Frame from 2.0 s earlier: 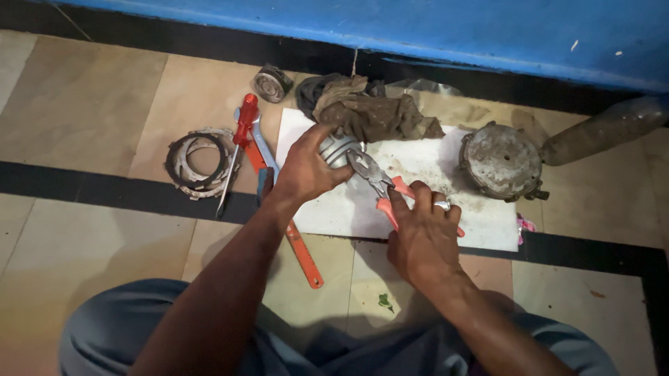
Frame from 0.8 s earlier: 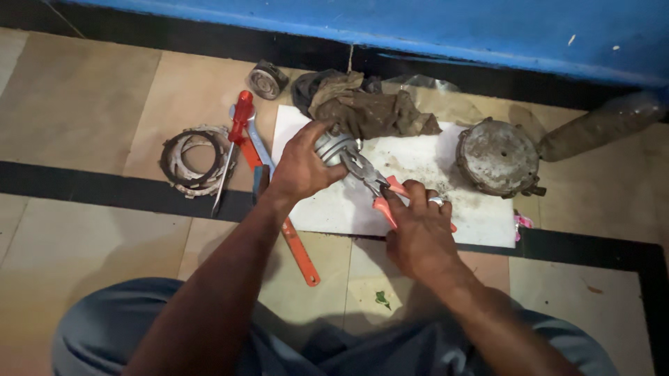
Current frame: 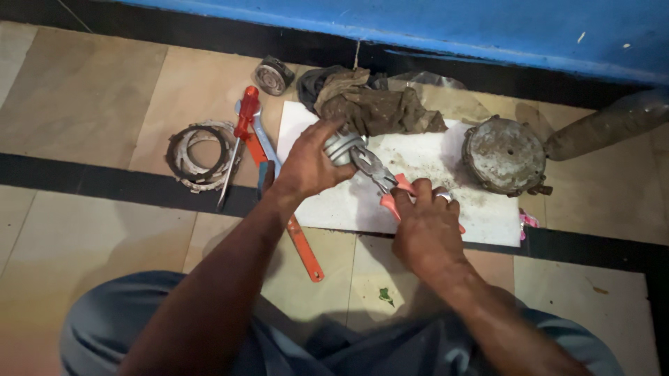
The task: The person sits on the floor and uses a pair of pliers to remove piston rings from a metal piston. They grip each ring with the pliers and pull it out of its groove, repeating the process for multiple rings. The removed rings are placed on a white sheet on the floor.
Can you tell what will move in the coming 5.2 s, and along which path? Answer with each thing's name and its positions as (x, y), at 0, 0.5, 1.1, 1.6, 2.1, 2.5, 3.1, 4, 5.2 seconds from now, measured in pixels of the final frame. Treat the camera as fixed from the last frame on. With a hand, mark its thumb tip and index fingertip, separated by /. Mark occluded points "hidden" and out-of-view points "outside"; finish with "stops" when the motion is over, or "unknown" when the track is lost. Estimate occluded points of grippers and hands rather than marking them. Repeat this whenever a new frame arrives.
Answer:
silver metal piston: (343, 147) (342, 148) (341, 144) (343, 146) (331, 140) (320, 151) (330, 148) stops
pliers with pink-orange handles: (385, 181) (384, 193) (386, 174) (385, 184) (396, 187) (380, 191) (377, 187) (360, 207) (358, 206)
left hand: (352, 170)/(342, 117) (350, 169)/(340, 119) (357, 163)/(340, 117) (353, 168)/(341, 117) (344, 142)/(317, 117) (345, 134)/(304, 114) (343, 125)/(317, 124) stops
right hand: (407, 229)/(400, 193) (391, 238)/(381, 221) (404, 220)/(400, 179) (407, 230)/(389, 200) (419, 229)/(399, 199) (408, 229)/(385, 199) (408, 228)/(388, 188) (382, 254)/(364, 215) (387, 258)/(362, 226)

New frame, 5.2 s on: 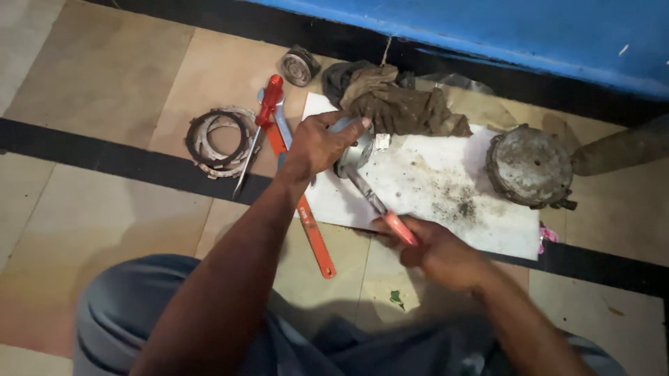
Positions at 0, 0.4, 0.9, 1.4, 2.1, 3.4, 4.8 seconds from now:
pliers with pink-orange handles: (378, 206) (389, 186) (380, 208) (394, 189) (387, 187) (392, 185) (393, 196)
right hand: (405, 261)/(381, 226) (424, 225)/(402, 192) (399, 242)/(376, 222) (428, 234)/(403, 195) (424, 228)/(402, 195) (439, 233)/(406, 191) (432, 233)/(409, 198)

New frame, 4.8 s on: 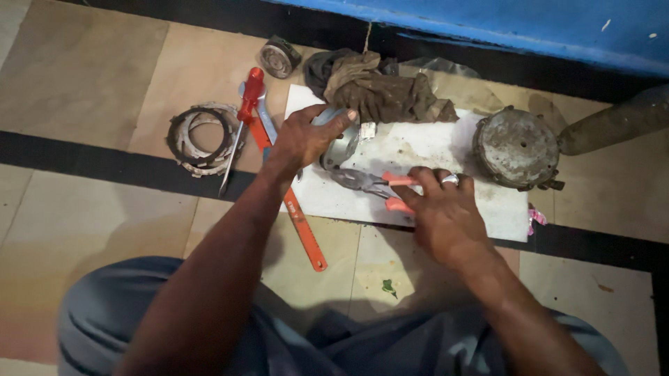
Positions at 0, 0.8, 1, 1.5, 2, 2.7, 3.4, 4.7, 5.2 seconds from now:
pliers with pink-orange handles: (379, 186) (375, 176) (374, 191) (381, 186) (379, 176) (365, 202) (380, 175) (366, 198) (389, 173)
right hand: (420, 220)/(396, 187) (409, 213)/(400, 180) (405, 223)/(385, 201) (414, 227)/(387, 192) (424, 219)/(397, 178) (386, 239)/(363, 214) (425, 221)/(397, 177) (391, 243)/(365, 214) (426, 214)/(402, 177)

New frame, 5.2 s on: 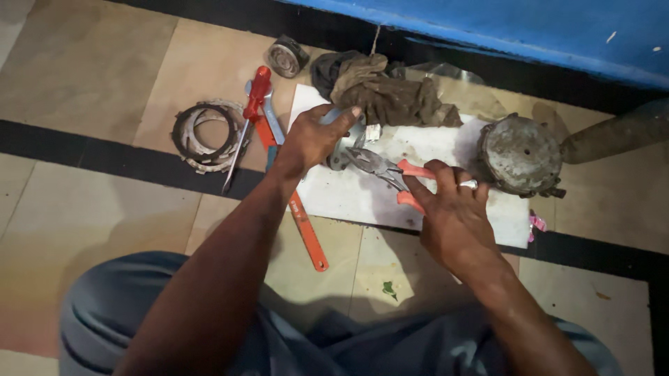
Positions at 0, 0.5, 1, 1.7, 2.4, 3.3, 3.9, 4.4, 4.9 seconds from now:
pliers with pink-orange handles: (393, 174) (381, 177) (377, 189) (379, 178) (375, 180) (394, 174) (378, 180) (371, 198) (366, 207)
left hand: (358, 113)/(329, 112) (357, 112)/(329, 112) (358, 116)/(330, 110) (355, 115)/(330, 111) (356, 113)/(330, 112) (351, 117)/(340, 111) (357, 115)/(338, 109) (358, 122)/(339, 111) (363, 131)/(350, 113)
right hand: (430, 216)/(406, 179) (425, 217)/(398, 179) (409, 222)/(386, 198) (419, 227)/(393, 183) (415, 220)/(391, 185) (429, 227)/(403, 179) (417, 220)/(391, 181) (395, 246)/(375, 225) (391, 252)/(361, 232)

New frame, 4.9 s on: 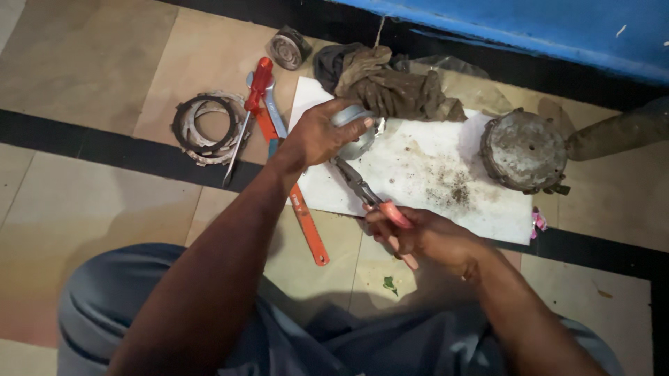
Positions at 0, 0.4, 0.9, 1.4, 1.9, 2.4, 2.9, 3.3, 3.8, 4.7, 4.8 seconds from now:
pliers with pink-orange handles: (373, 201) (371, 201) (360, 202) (358, 201) (358, 201) (357, 199) (363, 194) (364, 200) (365, 201) (372, 202) (373, 203)
right hand: (397, 247)/(367, 226) (378, 239)/(364, 219) (380, 246)/(352, 225) (379, 235)/(352, 220) (381, 235)/(356, 226) (365, 239)/(359, 209) (377, 236)/(359, 221) (377, 243)/(366, 211) (375, 243)/(362, 209) (384, 241)/(377, 209) (384, 247)/(376, 211)

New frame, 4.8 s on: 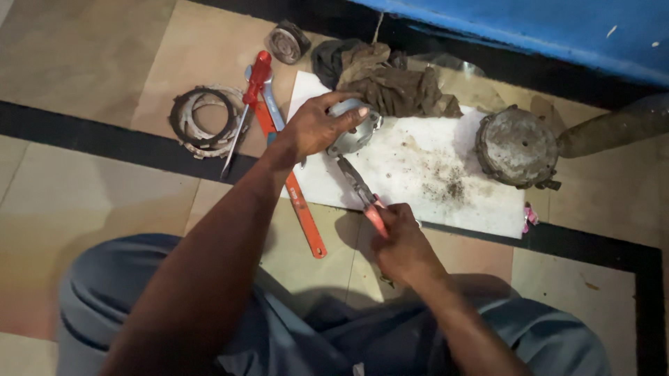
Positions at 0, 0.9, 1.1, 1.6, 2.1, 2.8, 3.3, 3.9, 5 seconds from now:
pliers with pink-orange handles: (368, 198) (356, 194) (355, 195) (359, 194) (355, 195) (355, 199) (355, 196) (351, 199) (355, 194)
right hand: (379, 242)/(371, 207) (366, 231)/(361, 200) (356, 240)/(351, 222) (366, 237)/(360, 205) (360, 233)/(354, 207) (357, 232)/(356, 211) (364, 242)/(356, 207) (368, 235)/(341, 216) (376, 237)/(345, 203)

